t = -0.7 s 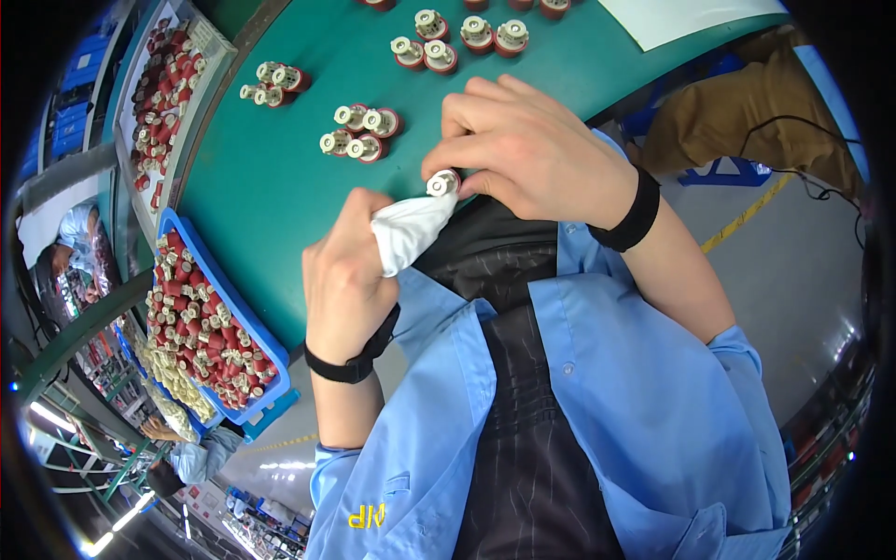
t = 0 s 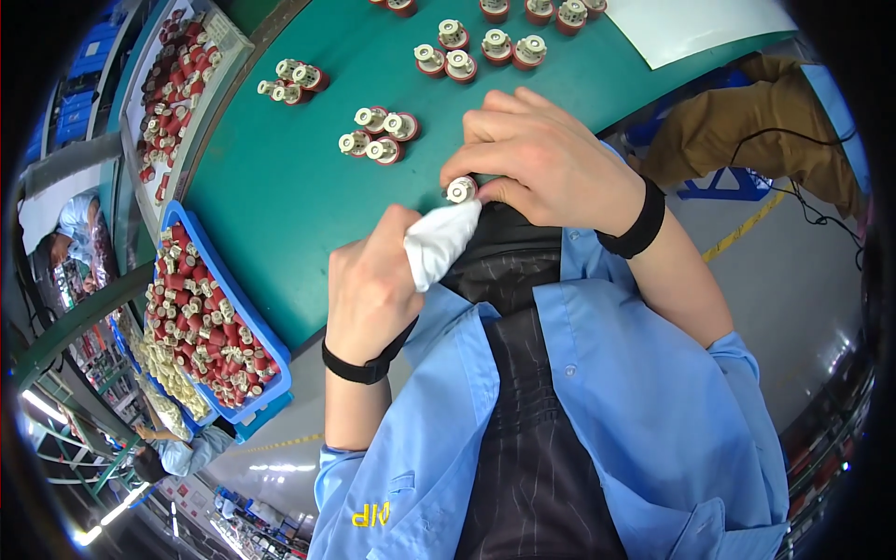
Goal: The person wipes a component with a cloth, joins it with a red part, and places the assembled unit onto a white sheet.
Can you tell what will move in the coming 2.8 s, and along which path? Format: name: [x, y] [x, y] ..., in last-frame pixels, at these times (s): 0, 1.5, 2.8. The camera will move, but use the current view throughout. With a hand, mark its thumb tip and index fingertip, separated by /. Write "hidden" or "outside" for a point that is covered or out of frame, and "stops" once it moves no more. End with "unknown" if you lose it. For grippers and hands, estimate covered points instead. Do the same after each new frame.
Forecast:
white cloth: [440, 241] [435, 256] [397, 235]
left hand: [407, 259]/[419, 243] [420, 276]/[428, 263] [408, 271]/[426, 245]
right hand: [482, 198]/[465, 183] [477, 206]/[479, 179] [459, 197]/[470, 175]

